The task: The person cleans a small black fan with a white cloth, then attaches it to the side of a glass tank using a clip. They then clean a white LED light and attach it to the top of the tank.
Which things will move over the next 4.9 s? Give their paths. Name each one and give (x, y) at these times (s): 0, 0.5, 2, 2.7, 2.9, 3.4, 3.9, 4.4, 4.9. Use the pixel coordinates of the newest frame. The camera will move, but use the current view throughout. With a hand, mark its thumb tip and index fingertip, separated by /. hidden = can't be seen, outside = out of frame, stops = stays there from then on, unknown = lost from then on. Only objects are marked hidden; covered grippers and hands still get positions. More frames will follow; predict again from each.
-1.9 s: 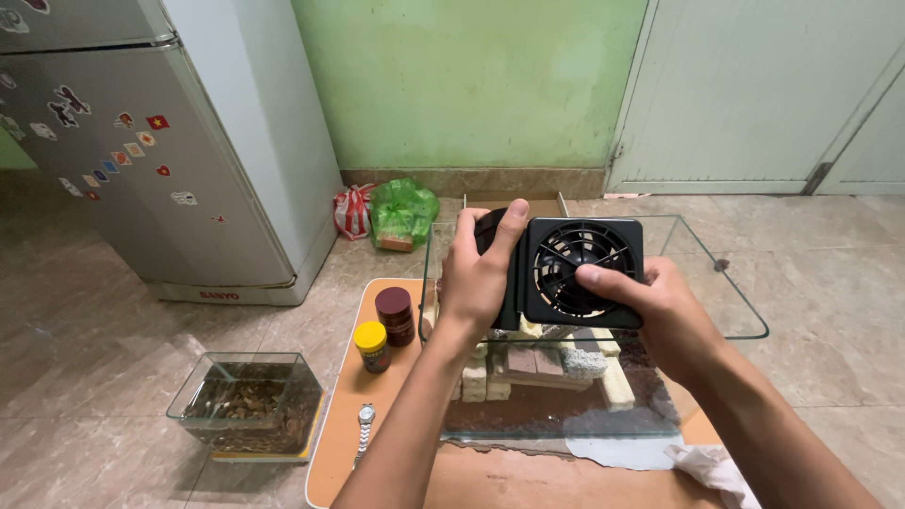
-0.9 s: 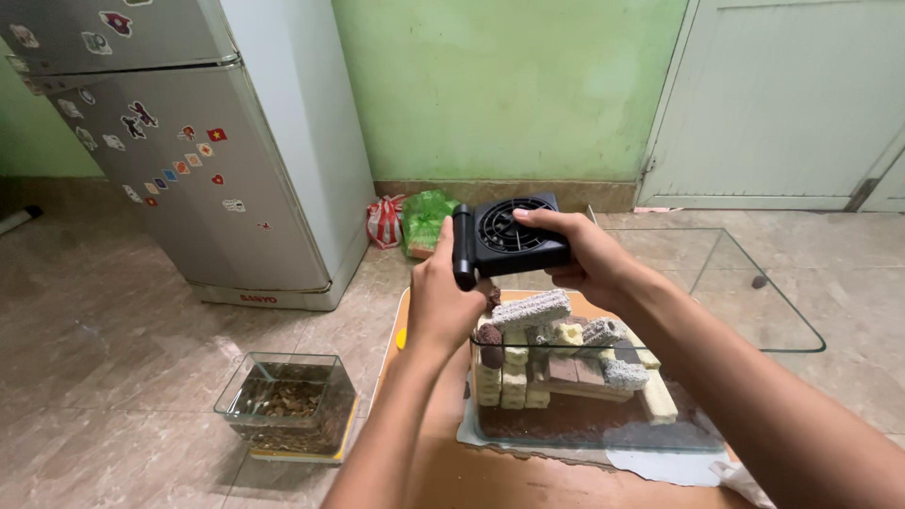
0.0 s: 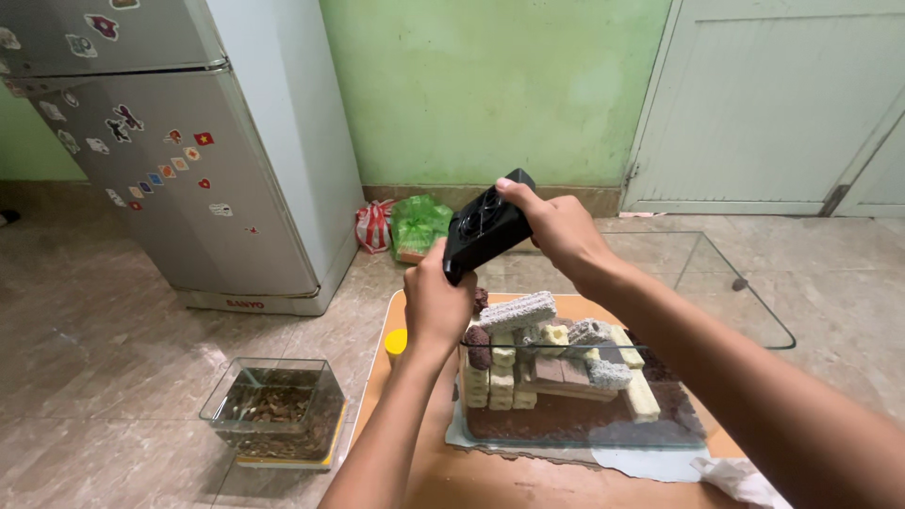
left hand: (460, 275)/(464, 248) (473, 285)/(454, 249) (465, 279)/(462, 290) (470, 286)/(466, 298) stops
right hand: (500, 183)/(537, 234) (523, 194)/(543, 244) (475, 285)/(472, 269) (485, 283)/(479, 273) (486, 285)/(478, 275) (485, 283)/(472, 274) (486, 277)/(471, 272) (476, 279)/(470, 278) (475, 283)/(470, 270)

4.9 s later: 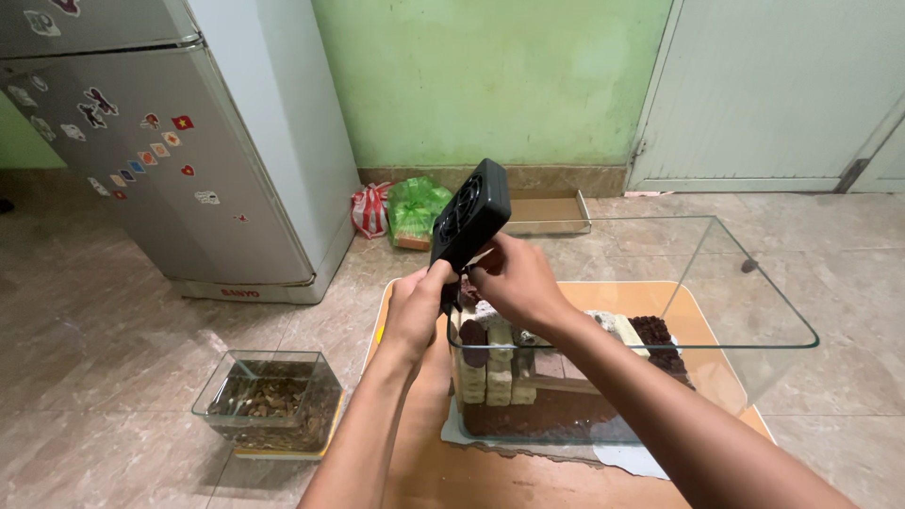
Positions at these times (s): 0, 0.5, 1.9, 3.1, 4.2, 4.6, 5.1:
right hand: (468, 273)/(463, 258) (469, 259)/(470, 288) (480, 278)/(479, 282) (478, 290)/(476, 286) (470, 276)/(478, 278) (472, 279)/(477, 273) (469, 280)/(472, 272)

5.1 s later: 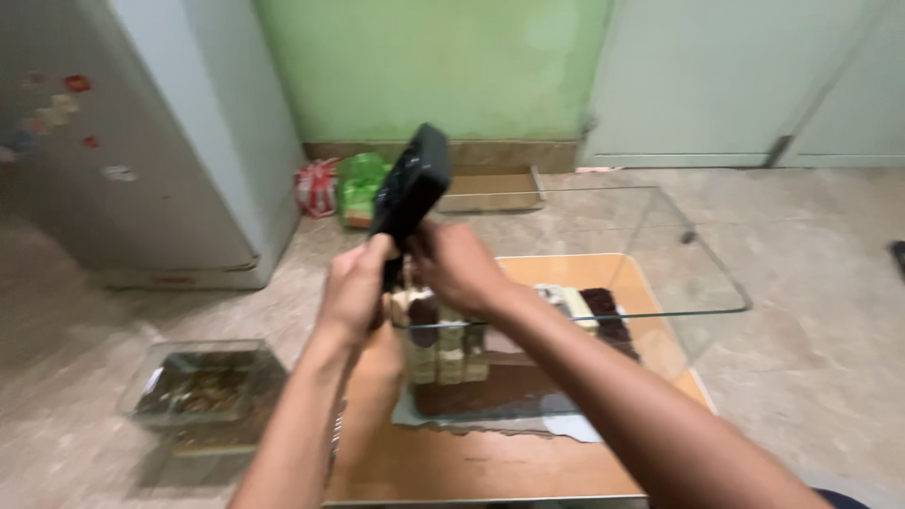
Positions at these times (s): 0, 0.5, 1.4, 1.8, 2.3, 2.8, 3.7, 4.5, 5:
right hand: (413, 256)/(417, 248) (415, 254)/(423, 263) (414, 253)/(421, 254) (409, 245)/(415, 265) (413, 244)/(416, 255) (426, 267)/(429, 259) (410, 247)/(416, 248) (420, 262)/(421, 270) (424, 250)/(428, 256)

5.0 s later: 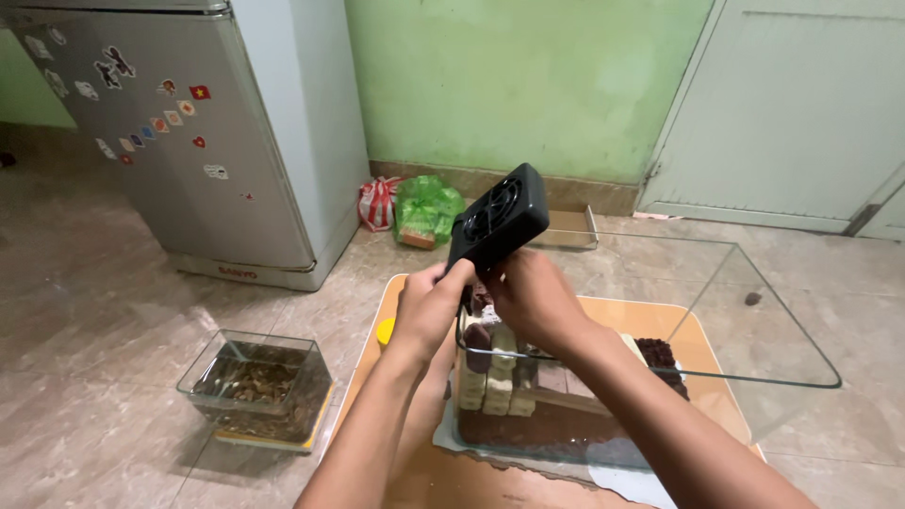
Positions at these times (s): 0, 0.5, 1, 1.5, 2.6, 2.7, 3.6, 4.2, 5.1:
left hand: (474, 275)/(476, 292) (475, 273)/(477, 288) (475, 273)/(477, 289) (477, 278)/(477, 290) (482, 276)/(462, 254) (484, 275)/(462, 253) (485, 276)/(463, 256) (481, 276)/(472, 257) (481, 276)/(470, 257)
right hand: (492, 277)/(493, 283) (500, 288)/(497, 289) (473, 282)/(485, 287) (502, 286)/(485, 299) (507, 289)/(488, 289) (506, 283)/(492, 286) (506, 287)/(482, 294) (503, 279)/(495, 292) (490, 287)/(492, 298)

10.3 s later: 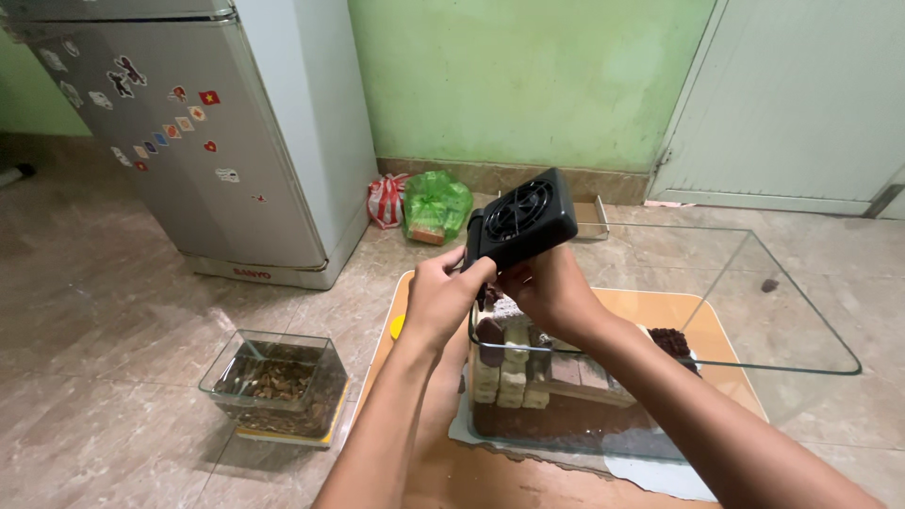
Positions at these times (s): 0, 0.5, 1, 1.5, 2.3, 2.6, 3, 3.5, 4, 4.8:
left hand: (500, 270)/(482, 249) (505, 270)/(476, 249) (508, 268)/(480, 247) (504, 266)/(482, 244) (502, 269)/(475, 250) (506, 266)/(477, 249) (502, 267)/(474, 247) (508, 265)/(474, 250) (511, 268)/(480, 248) (504, 287)/(485, 279)
right hand: (505, 277)/(498, 281) (517, 275)/(495, 283) (519, 281)/(494, 285) (515, 287)/(505, 284) (510, 284)/(493, 294) (500, 283)/(508, 293) (509, 288)/(517, 294) (509, 286)/(513, 293) (521, 291)/(501, 300) (508, 277)/(496, 296)

